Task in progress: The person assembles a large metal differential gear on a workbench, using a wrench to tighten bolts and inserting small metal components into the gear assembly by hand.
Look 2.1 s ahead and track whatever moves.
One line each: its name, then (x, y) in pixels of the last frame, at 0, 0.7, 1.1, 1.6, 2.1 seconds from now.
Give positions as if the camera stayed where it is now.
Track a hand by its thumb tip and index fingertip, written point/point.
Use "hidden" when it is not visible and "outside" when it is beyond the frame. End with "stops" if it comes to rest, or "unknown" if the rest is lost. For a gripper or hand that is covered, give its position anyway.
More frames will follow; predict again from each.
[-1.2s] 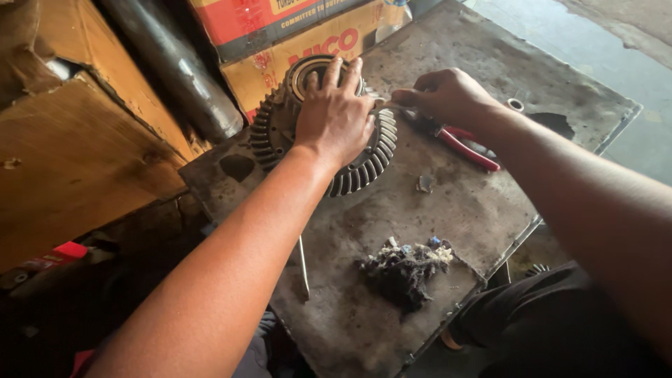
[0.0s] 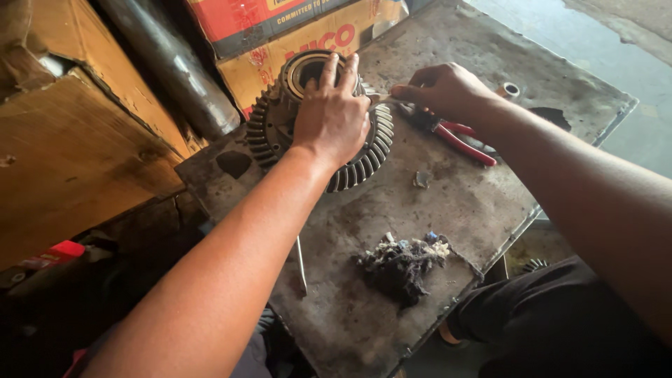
silver ring wrench: (441, 96) (443, 110) (378, 182) (432, 157) (436, 118)
right hand: (394, 94)/(412, 103) (377, 105)/(391, 105) (366, 111)/(361, 135) (374, 109)/(384, 132) (385, 95)/(394, 106)

